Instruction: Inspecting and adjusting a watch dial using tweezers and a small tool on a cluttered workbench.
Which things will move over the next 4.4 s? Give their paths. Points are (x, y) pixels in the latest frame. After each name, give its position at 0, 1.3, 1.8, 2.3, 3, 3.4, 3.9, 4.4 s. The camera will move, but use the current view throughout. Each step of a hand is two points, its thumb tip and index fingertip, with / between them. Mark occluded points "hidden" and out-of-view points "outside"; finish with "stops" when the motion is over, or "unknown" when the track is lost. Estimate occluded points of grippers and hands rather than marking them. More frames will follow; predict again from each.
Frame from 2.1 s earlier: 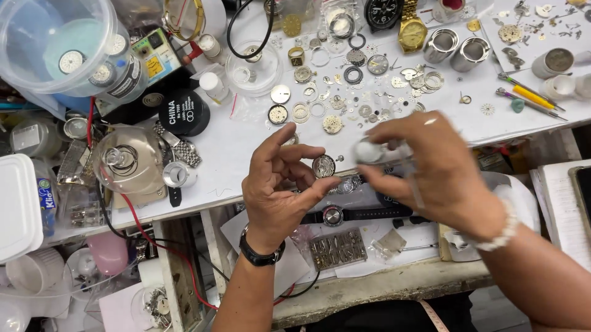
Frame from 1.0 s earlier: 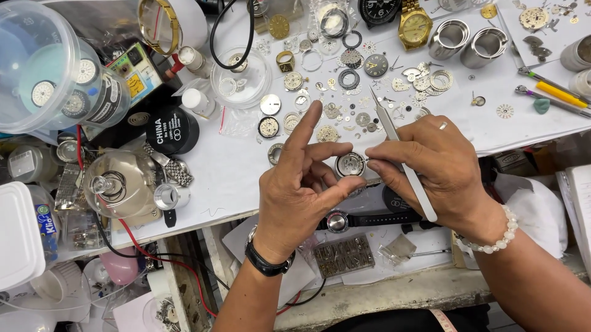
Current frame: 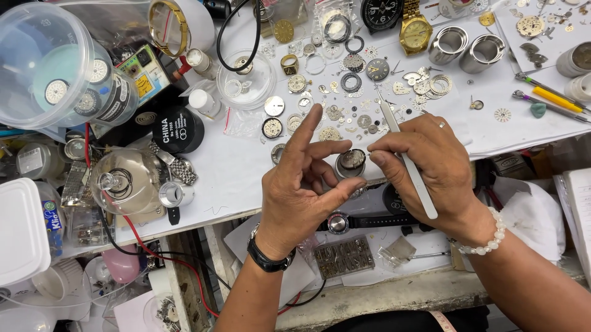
round watch movement with stem: (352, 160) (347, 152) (347, 156) (339, 160) (350, 166) (348, 162) stops
steel tweezers: (406, 157) (402, 150) (399, 153) (387, 155) (400, 162) (398, 157) (398, 158) (396, 164)
left hand: (363, 184)/(312, 113) (313, 152)/(298, 104) (332, 159)/(304, 103) (325, 167)/(297, 102) (359, 171)/(323, 138) (354, 171)/(306, 122) (354, 175)/(295, 105) (352, 175)/(295, 102)
right hand: (376, 154)/(376, 149) (371, 144)/(369, 141) (367, 150)/(365, 145) (356, 153)/(354, 142) (374, 160)/(373, 152) (370, 156)/(371, 149) (368, 156)/(369, 148) (366, 163)/(366, 153)

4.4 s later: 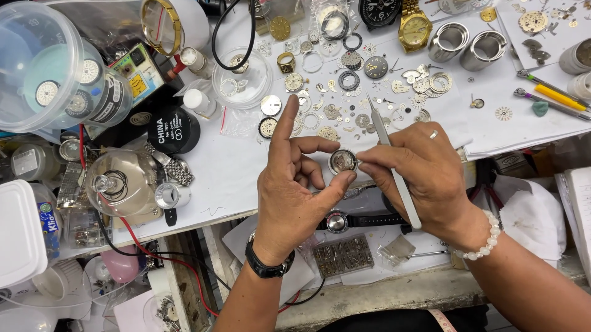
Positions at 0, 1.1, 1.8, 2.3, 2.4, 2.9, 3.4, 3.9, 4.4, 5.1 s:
steel tweezers: (393, 164) (391, 156) (388, 158) (390, 158) (391, 158) (394, 157) (414, 156) (446, 169) (442, 172) (438, 174)
left hand: (349, 176)/(290, 102) (350, 174)/(300, 110) (348, 176)/(295, 115) (347, 176)/(301, 117) (346, 175)/(301, 118) (348, 181)/(290, 116) (350, 180)/(293, 115) (353, 177)/(292, 119) (345, 173)/(292, 129) (344, 172)/(299, 130)
right hand: (363, 163)/(363, 153) (363, 155)/(363, 142) (362, 158)/(361, 154) (362, 158)/(360, 152) (363, 158)/(359, 151) (364, 162)/(363, 153) (396, 159)/(393, 125) (412, 164)/(412, 145) (396, 163)/(397, 160) (394, 168)/(394, 163)

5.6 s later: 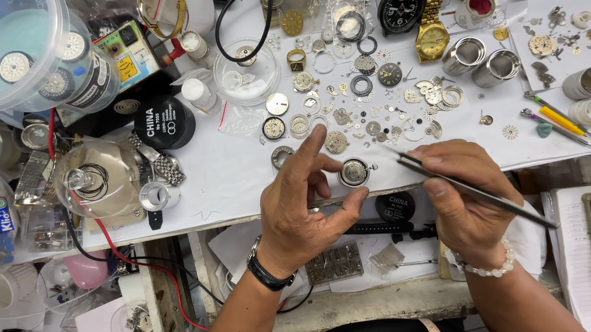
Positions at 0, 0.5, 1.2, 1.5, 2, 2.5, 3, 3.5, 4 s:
steel tweezers: (469, 188) (435, 191) (468, 196) (473, 196) (460, 196) (450, 200) (464, 196) (470, 192) (469, 192)
left hand: (361, 186)/(318, 136) (364, 182)/(319, 125) (355, 191)/(311, 124) (355, 191)/(312, 123) (359, 189)/(314, 124) (360, 188)/(316, 125) (360, 187)/(316, 125) (360, 187)/(322, 132) (364, 185)/(328, 143)
right hand: (428, 180)/(428, 162) (412, 187)/(417, 154) (413, 190)/(412, 183) (416, 186)/(415, 181) (408, 178)/(408, 175) (402, 184)/(401, 177) (413, 183)/(412, 176) (426, 184)/(425, 168) (423, 185)/(424, 168)

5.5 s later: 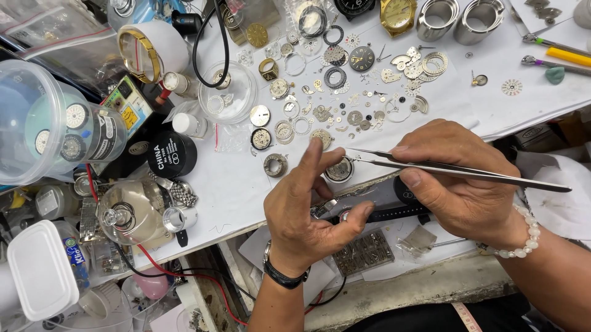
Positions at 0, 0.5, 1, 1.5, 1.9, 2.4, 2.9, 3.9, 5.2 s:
round watch movement with stem: (339, 169) (339, 169) (339, 169) (339, 169) (339, 169) (339, 169) (339, 169) (339, 169) (351, 161)
steel tweezers: (457, 171) (460, 171) (462, 171) (463, 170) (463, 169) (463, 169) (464, 168) (465, 168) (426, 173)
metal cylindrical movement holder: (339, 172) (339, 172) (339, 172) (339, 172) (339, 172) (339, 172) (339, 172) (339, 172) (351, 165)
left hand: (369, 197)/(313, 145) (364, 206)/(321, 167) (375, 207)/(318, 148) (368, 209)/(324, 169) (380, 207)/(327, 150) (368, 212)/(325, 172) (389, 219)/(335, 156) (386, 212)/(329, 151) (364, 171)/(293, 136)

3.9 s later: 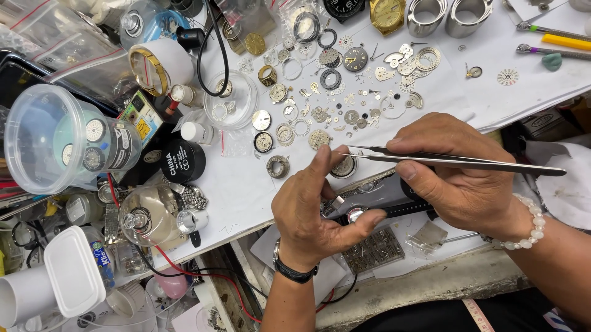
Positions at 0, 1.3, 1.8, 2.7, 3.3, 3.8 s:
steel tweezers: (457, 160) (419, 168) (399, 164) (425, 164) (416, 165) (414, 167)
left hand: (383, 207)/(322, 151) (361, 168)/(288, 139) (358, 166)/(279, 143) (357, 185)/(287, 162) (363, 184)/(296, 164) (363, 168)/(290, 143)
right hand: (400, 163)/(396, 144) (402, 168)/(387, 147) (386, 168)/(370, 149) (402, 161)/(402, 146) (390, 166)/(387, 154) (388, 166)/(384, 154)

